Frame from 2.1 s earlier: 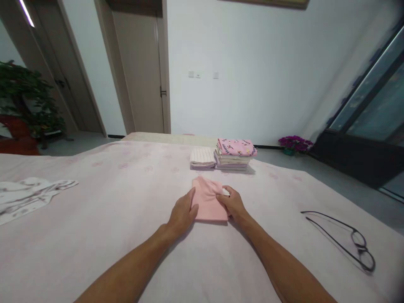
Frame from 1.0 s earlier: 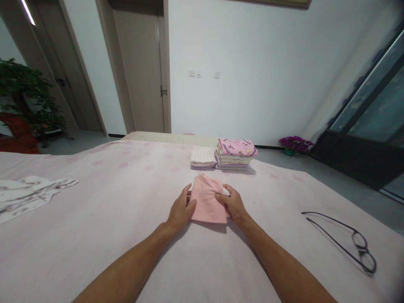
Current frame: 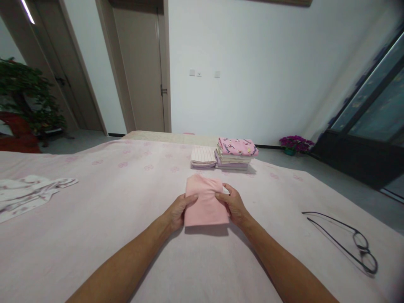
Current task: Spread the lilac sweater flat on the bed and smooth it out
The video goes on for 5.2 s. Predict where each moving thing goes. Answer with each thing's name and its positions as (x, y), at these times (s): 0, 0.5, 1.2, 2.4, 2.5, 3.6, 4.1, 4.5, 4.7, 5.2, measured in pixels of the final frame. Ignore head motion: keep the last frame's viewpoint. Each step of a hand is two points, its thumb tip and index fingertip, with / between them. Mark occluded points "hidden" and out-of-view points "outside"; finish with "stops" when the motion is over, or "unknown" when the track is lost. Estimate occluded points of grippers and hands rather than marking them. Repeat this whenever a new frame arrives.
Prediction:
peach-pink garment: (206, 202) (205, 203) (204, 205) (199, 206) (199, 206) (208, 194) (225, 179) (238, 168) (260, 130) (198, 154)
left hand: (201, 197)/(204, 195) (202, 202)/(204, 195) (201, 202)/(200, 195) (197, 200)/(199, 193) (197, 200)/(199, 193) (189, 181)/(192, 178) (173, 189)/(175, 181) (179, 197)/(185, 191) stops
right hand: (215, 196)/(216, 187) (214, 197)/(215, 190) (213, 200)/(214, 192) (212, 208)/(204, 199) (210, 207)/(205, 200) (211, 194)/(206, 186) unknown

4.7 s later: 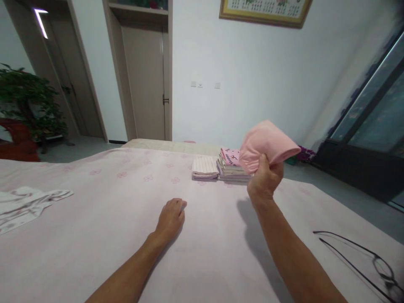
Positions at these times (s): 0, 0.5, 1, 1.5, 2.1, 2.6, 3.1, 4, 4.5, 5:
peach-pink garment: (266, 145) (200, 165) (200, 164) (203, 164) (207, 162) (205, 163) (204, 163) (207, 163) stops
left hand: (180, 212)/(186, 206) (181, 210)/(187, 205) (182, 210)/(188, 204) (182, 209)/(189, 204) (183, 209)/(189, 203) (183, 209)/(189, 204) (183, 209)/(189, 204) (177, 201)/(184, 198) (176, 199)/(180, 197) (177, 198)/(181, 196)
right hand: (260, 155)/(265, 150) (206, 173)/(200, 167) (207, 164)/(204, 164) (206, 172)/(203, 165) (197, 168)/(198, 164) (207, 166)/(209, 162) (211, 169)/(213, 161) (220, 188)/(219, 179) (216, 177)/(218, 170) (213, 170)/(213, 170)

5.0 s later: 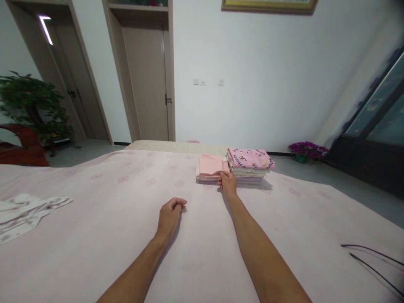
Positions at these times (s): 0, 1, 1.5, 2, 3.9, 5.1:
peach-pink garment: (213, 166) (191, 195) (191, 198) (180, 203) (78, 204) (78, 204)
cream striped garment: (207, 178) (207, 178) (207, 178) (207, 178) (205, 164) (178, 203)
lilac garment: (208, 182) hidden hidden hidden (201, 177) (196, 218)
left hand: (180, 206)/(186, 204) (161, 197)/(160, 188) (180, 207)/(183, 204) (134, 194)/(132, 189) (156, 200)/(159, 194) (128, 200)/(134, 192)
right hand: (220, 173)/(220, 172) (193, 185)/(191, 188) (195, 201)/(200, 201) (206, 197)/(206, 198) (212, 169)/(213, 171) (210, 196)/(205, 191)

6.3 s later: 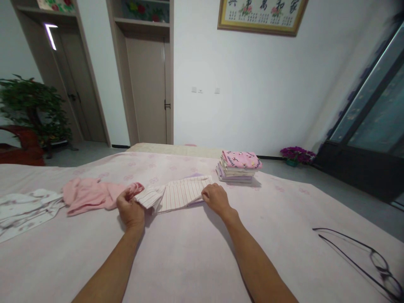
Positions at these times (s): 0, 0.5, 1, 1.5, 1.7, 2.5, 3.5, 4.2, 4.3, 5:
cream striped garment: (175, 194) (178, 190) (150, 199) (111, 204) (97, 204) stops
lilac garment: (196, 202) (196, 202) (196, 202) (197, 189) (197, 188) (181, 194) (164, 190) (183, 206) (180, 204) (114, 196)
left hand: (135, 195)/(131, 187) (179, 204)/(179, 192) (128, 172)/(134, 167) (117, 183)/(111, 174) (132, 183)/(130, 175) (173, 201)/(175, 195) (143, 178)/(148, 177) unknown
right hand: (206, 195)/(203, 196) (198, 185)/(196, 186) (209, 175)/(208, 175) (211, 192)/(212, 186) (208, 188)/(206, 185) (208, 193)/(205, 192) (197, 203)/(193, 199) (201, 174)/(197, 179) (204, 173)/(199, 173) (229, 179)/(230, 171)

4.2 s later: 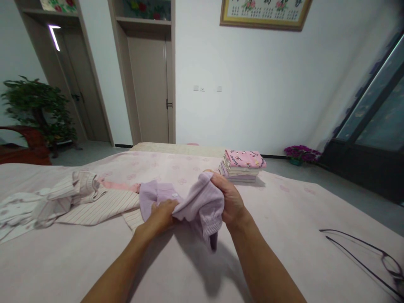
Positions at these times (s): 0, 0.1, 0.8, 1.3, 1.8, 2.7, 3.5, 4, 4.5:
cream striped garment: (101, 204) (101, 204) (101, 204) (101, 204) (97, 213) (81, 217) stops
lilac garment: (186, 206) (183, 204) (118, 196) (88, 192) stops
pink and cream printed sweater: (245, 159) (245, 159) (245, 159) (245, 159) (245, 158) (245, 160) (221, 199) (234, 224) (237, 227)
white and pale pink garment: hidden hidden hidden hidden hidden (224, 163) (204, 187) stops
right hand: (204, 174)/(200, 179) (207, 173)/(202, 173) (232, 178)/(233, 170) (243, 169)/(239, 158) (238, 173)/(235, 158) (233, 172)/(230, 170) (233, 209)/(231, 207) (241, 223)/(242, 220) (240, 202)/(247, 192)

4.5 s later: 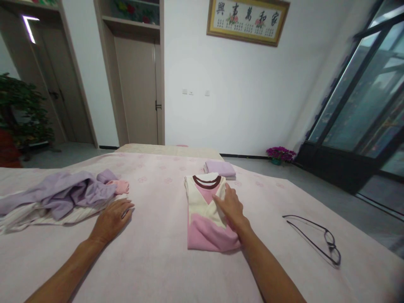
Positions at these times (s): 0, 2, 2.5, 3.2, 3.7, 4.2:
pink and cream printed sweater: (210, 214) (75, 193) (79, 190) stops
white and pale pink garment: (187, 185) (203, 188) (183, 237) (186, 239) hidden hidden
left hand: (132, 210)/(134, 206) (100, 189)/(95, 178) (164, 206)/(167, 206) (190, 216)/(188, 212) unknown
right hand: (218, 196)/(225, 187) (218, 197)/(213, 189) (209, 215)/(206, 204) (212, 223)/(217, 222) (223, 197)/(222, 191) (219, 196)/(221, 191)

